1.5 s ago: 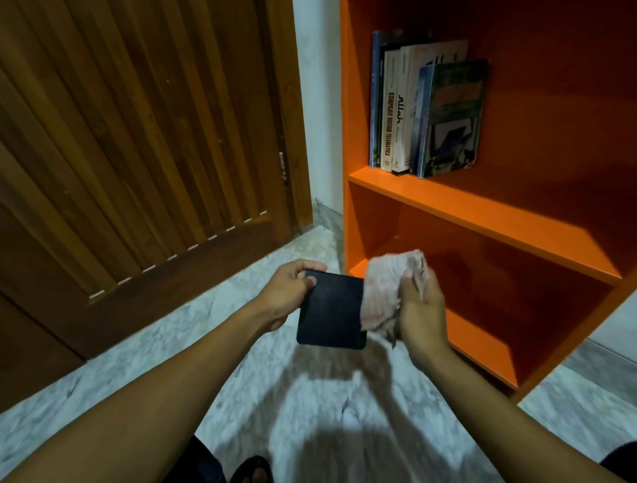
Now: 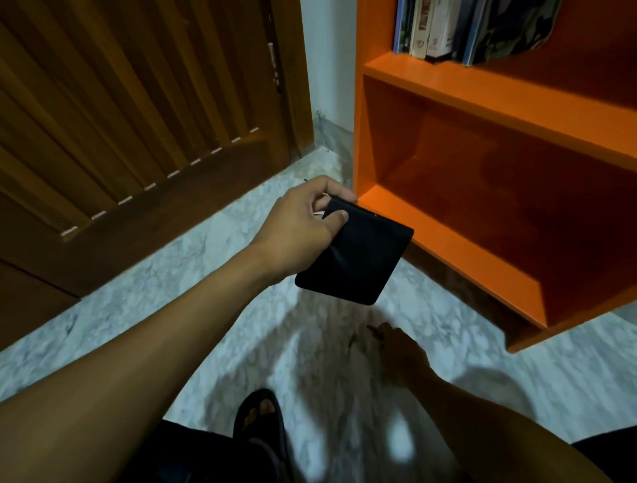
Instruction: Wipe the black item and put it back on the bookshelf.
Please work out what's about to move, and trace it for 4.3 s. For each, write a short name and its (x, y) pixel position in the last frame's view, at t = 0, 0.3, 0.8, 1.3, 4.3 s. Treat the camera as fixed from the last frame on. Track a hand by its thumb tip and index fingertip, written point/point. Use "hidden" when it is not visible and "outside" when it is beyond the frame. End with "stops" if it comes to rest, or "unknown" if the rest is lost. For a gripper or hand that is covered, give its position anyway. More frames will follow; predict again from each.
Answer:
small black notebook: (355, 251) (360, 246) (370, 215) outside (490, 23)
pale pink checked rag: (366, 344) (365, 356) (389, 404) hidden hidden
left hand: (344, 208)/(353, 197) (348, 204)/(357, 193) (363, 208)/(381, 197) (439, 168)/(554, 86) outside
right hand: (381, 339)/(380, 329) (365, 382)/(374, 358) (425, 207)/(430, 217) outside (479, 28)/(469, 40)

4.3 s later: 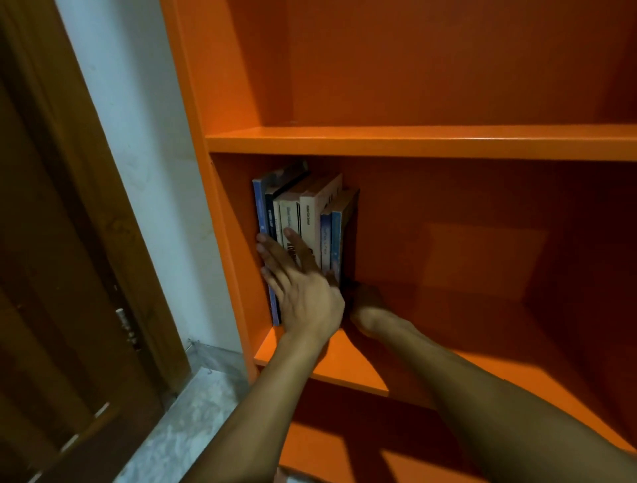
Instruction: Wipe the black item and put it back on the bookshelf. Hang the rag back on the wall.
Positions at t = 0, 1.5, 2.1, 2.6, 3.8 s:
left hand: (332, 268)/(281, 231) outside outside unknown
right hand: (342, 297)/(338, 308) outside outside unknown

